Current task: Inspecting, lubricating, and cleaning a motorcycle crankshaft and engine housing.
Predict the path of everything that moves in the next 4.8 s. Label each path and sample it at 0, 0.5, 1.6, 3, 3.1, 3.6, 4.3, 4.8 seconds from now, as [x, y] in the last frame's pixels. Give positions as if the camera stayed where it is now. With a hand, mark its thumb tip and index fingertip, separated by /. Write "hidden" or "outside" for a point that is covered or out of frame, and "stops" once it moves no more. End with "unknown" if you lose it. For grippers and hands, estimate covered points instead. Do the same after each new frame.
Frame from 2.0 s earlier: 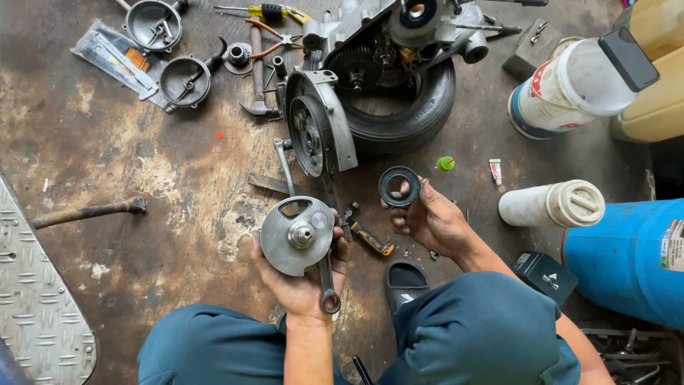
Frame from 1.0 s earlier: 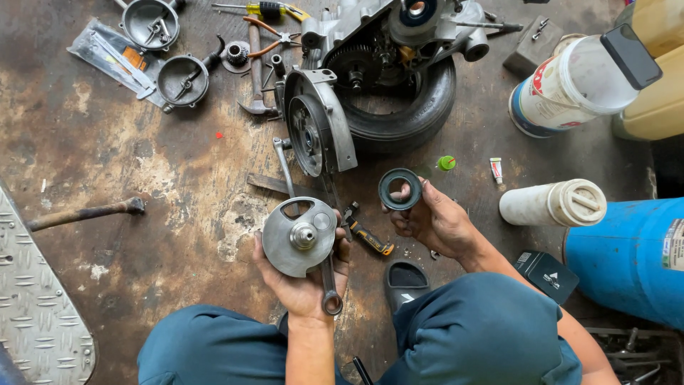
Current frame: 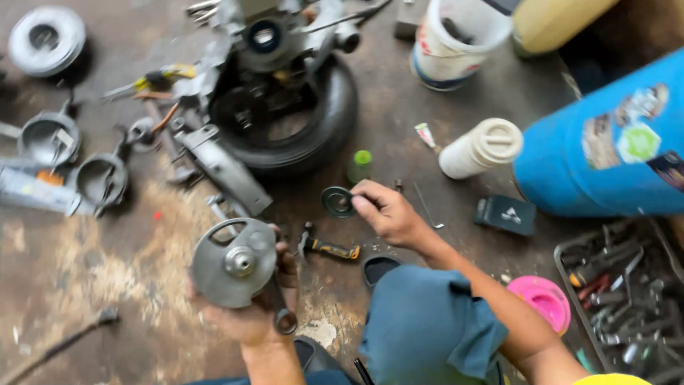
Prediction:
steel crankshaft with connecting rod: [236, 263] [394, 174] [344, 202] [173, 123] [170, 108] [129, 54] [148, 60] [66, 14]
black ring oil seal: [339, 202] [465, 204] [405, 121] stops
orange-brown rag: hidden [279, 17] [279, 17] [279, 17] [279, 17] [279, 17] [276, 26] outside
left hand: [181, 276]/[244, 219] [354, 148]/[400, 142] [290, 192]/[337, 172] [131, 123]/[174, 107] [129, 106]/[168, 92] [90, 51]/[131, 37] [105, 55]/[149, 46] [2, 0]/outside
right hand: [354, 200]/[350, 200] [490, 206]/[486, 204] [458, 138]/[458, 122] [260, 94]/[261, 90] [254, 87]/[256, 80] [257, 74]/[268, 68] [300, 58]/[309, 54] outside

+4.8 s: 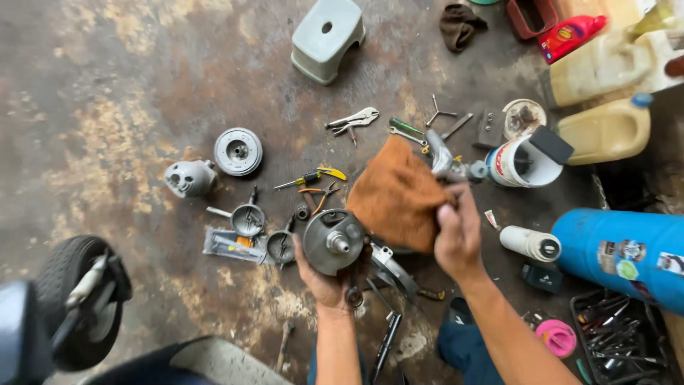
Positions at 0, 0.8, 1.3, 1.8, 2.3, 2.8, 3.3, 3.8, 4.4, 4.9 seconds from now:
steel crankshaft with connecting rod: [333, 242] outside outside outside outside outside outside outside outside outside
orange-brown rag: [395, 198] outside outside hidden outside hidden outside hidden hidden hidden
left hand: [292, 240]/[332, 216] outside outside outside outside outside outside outside outside outside
right hand: [442, 206]/[434, 197] outside/[588, 364] outside outside outside outside outside unknown

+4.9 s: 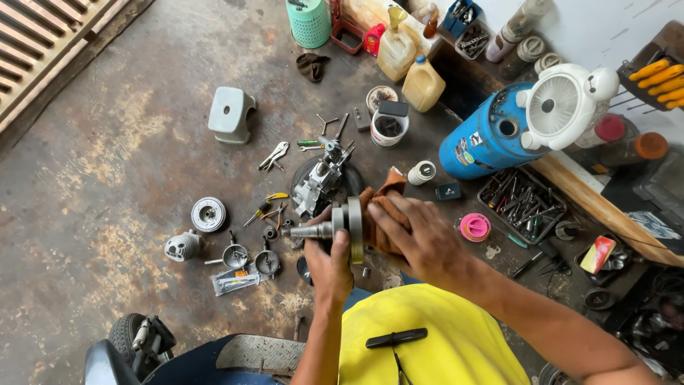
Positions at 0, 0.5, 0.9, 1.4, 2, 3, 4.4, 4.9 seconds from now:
steel crankshaft with connecting rod: [347, 230] [357, 242] [351, 247] [345, 245] [346, 237] [367, 233] [427, 236] [448, 239]
orange-brown rag: [385, 217] [397, 269] [380, 260] [372, 207] [374, 249] [396, 214] [417, 280] [423, 296]
left hand: [340, 235]/[330, 210] [364, 251]/[342, 219] [358, 245]/[336, 225] [362, 245]/[331, 231] [347, 231]/[334, 227] [373, 229]/[352, 230] [439, 244]/[417, 201] [444, 261]/[446, 213]
right hand: [383, 257]/[374, 213] [382, 265]/[375, 240] [368, 259]/[374, 242] [362, 253]/[359, 231] [368, 260]/[362, 216] [377, 243]/[381, 225] [419, 256]/[430, 235] [444, 265]/[441, 245]

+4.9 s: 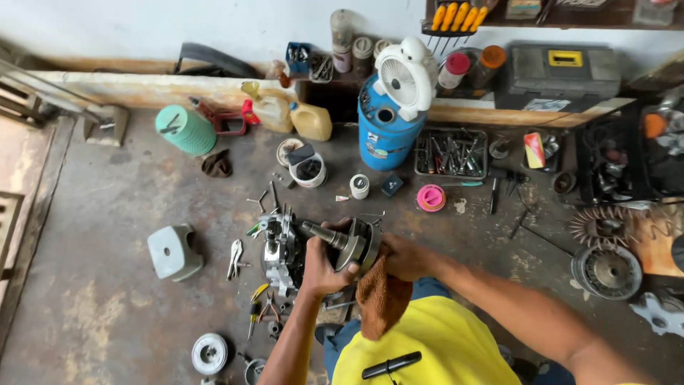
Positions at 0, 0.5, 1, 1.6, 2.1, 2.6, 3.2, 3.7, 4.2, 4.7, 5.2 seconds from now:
steel crankshaft with connecting rod: [356, 245] [356, 248] [460, 211] [560, 172] [612, 155] [615, 129] [630, 137] [616, 149] [683, 126] [669, 152] [633, 172]
orange-brown rag: [381, 297] [449, 251] [535, 224] [604, 252] [659, 233] outside outside outside outside outside outside
left hand: [356, 268]/[347, 223] [333, 249]/[350, 234] [435, 201]/[455, 201] [544, 150]/[561, 163] [595, 131]/[618, 158] [600, 101]/[610, 118] [616, 115]/[625, 131] [599, 128]/[599, 136] [668, 106]/[671, 113] [646, 137]/[654, 139] [602, 169]/[617, 154]
right hand: [379, 261]/[368, 246] [459, 258]/[460, 219] [547, 233]/[562, 220] [659, 259]/[639, 253] outside outside outside outside/[683, 113] outside outside outside

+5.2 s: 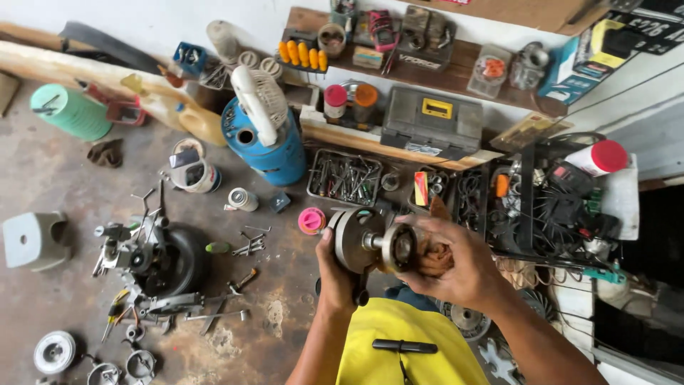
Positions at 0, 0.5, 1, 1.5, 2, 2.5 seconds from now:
steel crankshaft with connecting rod: [358, 240] [342, 246] [337, 249] [338, 248] [343, 246] [345, 245]
orange-brown rag: [433, 253] [393, 259] [385, 267] [383, 266] [391, 260] [386, 265]
steel ball bearing: [400, 247] [361, 251] [355, 254] [358, 254] [369, 245] [371, 246]
left hand: [322, 234]/[356, 218] [311, 238]/[350, 221] [305, 241]/[342, 222] [306, 246]/[343, 226] [345, 250]/[319, 225] [344, 248]/[324, 229]
right hand: [398, 277]/[422, 221] [363, 279]/[379, 227] [357, 281]/[363, 229] [359, 280]/[357, 231] [374, 276]/[370, 215] [374, 276]/[365, 222]

